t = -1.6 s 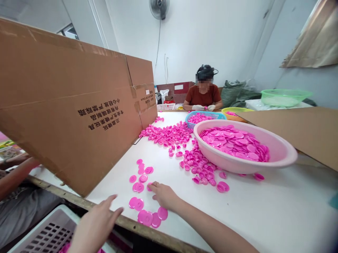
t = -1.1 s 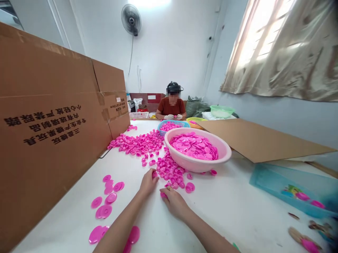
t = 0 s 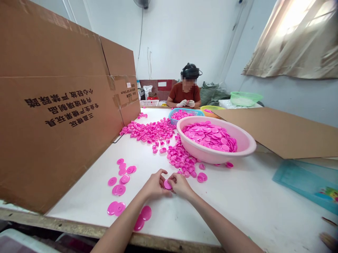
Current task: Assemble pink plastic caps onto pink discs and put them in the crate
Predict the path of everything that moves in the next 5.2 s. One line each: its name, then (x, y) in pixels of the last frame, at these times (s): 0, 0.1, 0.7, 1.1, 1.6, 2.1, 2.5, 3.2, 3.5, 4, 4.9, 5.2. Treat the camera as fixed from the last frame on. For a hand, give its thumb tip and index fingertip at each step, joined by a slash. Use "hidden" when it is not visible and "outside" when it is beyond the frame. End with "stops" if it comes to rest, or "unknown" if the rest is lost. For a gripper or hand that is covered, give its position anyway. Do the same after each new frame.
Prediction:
pink plastic disc: (167, 185) (168, 186) (168, 194) hidden hidden hidden hidden hidden hidden hidden hidden hidden
pink plastic disc: hidden hidden hidden hidden (146, 187) (171, 194) (174, 182) (164, 185) (166, 189) (157, 196) hidden hidden
pink plastic disc: hidden hidden hidden hidden hidden hidden hidden hidden hidden hidden (171, 196) (180, 185)
small pink cap: hidden hidden hidden hidden hidden (171, 167) (164, 182) hidden hidden hidden hidden hidden
left hand: (170, 188)/(168, 174) (169, 178)/(166, 171) (167, 172)/(168, 170) (135, 188)/(132, 189) (139, 184)/(139, 175) (171, 169)/(173, 166) (167, 190)/(165, 182) (165, 173)/(162, 173) (162, 171)/(161, 166) (158, 175)/(157, 180) (179, 175)/(177, 168) (174, 175)/(175, 172)
right hand: (170, 181)/(169, 182) (169, 182)/(169, 184) (168, 188)/(170, 188) (151, 192)/(151, 194) (148, 190)/(145, 187) (168, 201)/(167, 191) (174, 179)/(172, 177) (162, 181)/(166, 181) (164, 184)/(165, 182) (158, 191)/(156, 188) (170, 196)/(166, 194) (181, 182)/(176, 181)

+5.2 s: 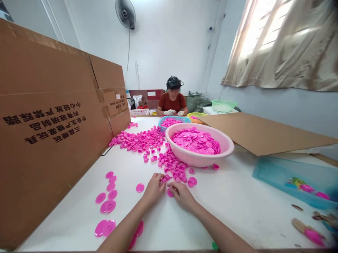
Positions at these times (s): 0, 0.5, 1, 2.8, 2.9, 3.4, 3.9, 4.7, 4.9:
pink plastic disc: (171, 192) (171, 181) (169, 186) hidden hidden hidden hidden hidden hidden
pink plastic disc: (140, 188) (140, 188) (140, 188) (147, 195) (153, 199) (173, 184) (168, 191) (167, 200) (168, 201)
left hand: (165, 182)/(166, 179) (167, 192)/(165, 181) (173, 190)/(168, 185) (98, 240)/(100, 227) (140, 202)/(142, 192) (168, 189)/(168, 179) (171, 195)/(169, 183) (165, 181)/(165, 181) (164, 179)/(165, 178)
right hand: (171, 188)/(167, 188) (171, 175)/(169, 175) (169, 182)/(169, 182) (150, 199)/(146, 199) (154, 200)/(151, 201) (173, 181)/(171, 178) (168, 186)/(169, 185) (166, 194)/(168, 192) (165, 193)/(169, 191)

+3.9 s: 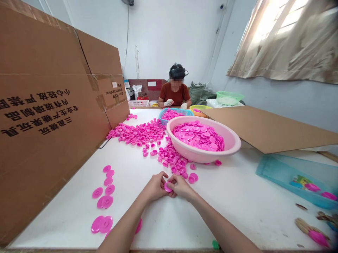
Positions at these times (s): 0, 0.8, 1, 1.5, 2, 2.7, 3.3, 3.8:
pink plastic disc: (168, 187) (166, 195) (167, 197) hidden hidden hidden hidden hidden
pink plastic disc: hidden hidden hidden hidden (126, 206) (180, 188) (162, 186) (161, 189)
left hand: (171, 193)/(169, 179) (164, 177)/(164, 176) (163, 175)/(165, 173) (121, 200)/(122, 199) (97, 224)/(96, 213) (160, 184)/(162, 181) (160, 189)/(160, 179) (162, 183)/(159, 174)
right hand: (167, 182)/(169, 181) (166, 191)/(167, 188) (164, 190)/(168, 188) (144, 201)/(142, 202) (127, 209)/(123, 207) (182, 187)/(176, 186) (162, 184)/(164, 182) (159, 185)/(163, 183)

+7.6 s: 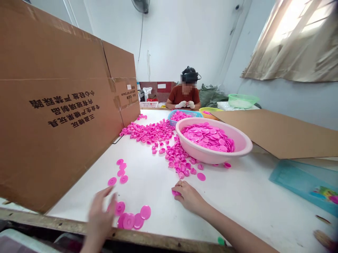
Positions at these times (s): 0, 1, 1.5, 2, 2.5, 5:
pink plastic disc: (175, 193) (180, 172) (189, 168) (185, 172) (170, 178) hidden
pink plastic disc: (124, 180) (124, 180) (124, 180) (124, 180) (124, 180) (144, 185)
right hand: (177, 196)/(172, 193) (182, 169)/(181, 167) (190, 166)/(191, 164) (185, 169)/(186, 168) (169, 177)/(171, 176) (143, 194)/(142, 190)

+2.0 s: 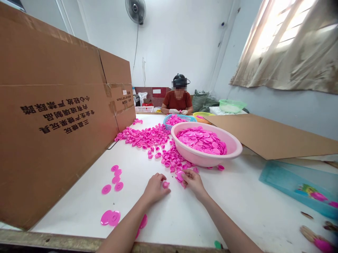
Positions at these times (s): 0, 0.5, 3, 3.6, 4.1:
pink plastic disc: (181, 176) (166, 182) hidden hidden hidden
pink plastic disc: (119, 186) (119, 186) (139, 191) (166, 187) (175, 179)
small pink cap: hidden hidden hidden (165, 168) (157, 179)
left hand: (169, 184)/(167, 180) (168, 190)/(165, 184) (87, 207)/(85, 199) (165, 169)/(166, 170) (156, 181)/(159, 176)
right hand: (181, 173)/(181, 172) (165, 182)/(167, 180) (139, 201)/(138, 196) (168, 188)/(164, 189) (177, 174)/(173, 175)

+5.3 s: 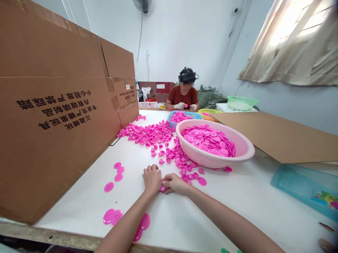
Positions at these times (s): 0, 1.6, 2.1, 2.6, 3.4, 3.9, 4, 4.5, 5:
pink plastic disc: hidden hidden hidden hidden hidden hidden hidden (119, 183) (164, 200)
bunch of pink caps: (160, 135) (160, 135) (161, 138) (171, 158) (164, 168) stops
left hand: (160, 170)/(159, 169) (144, 147)/(139, 143) (159, 135)/(154, 133) (176, 148)/(171, 145) outside/(188, 244) unknown
right hand: (161, 182)/(163, 183) (204, 175)/(206, 168) (203, 174)/(205, 167) (205, 174)/(205, 167) (185, 186)/(186, 171) (185, 184)/(182, 177) (170, 188)/(167, 183) (122, 187)/(119, 182) (162, 205)/(161, 195)

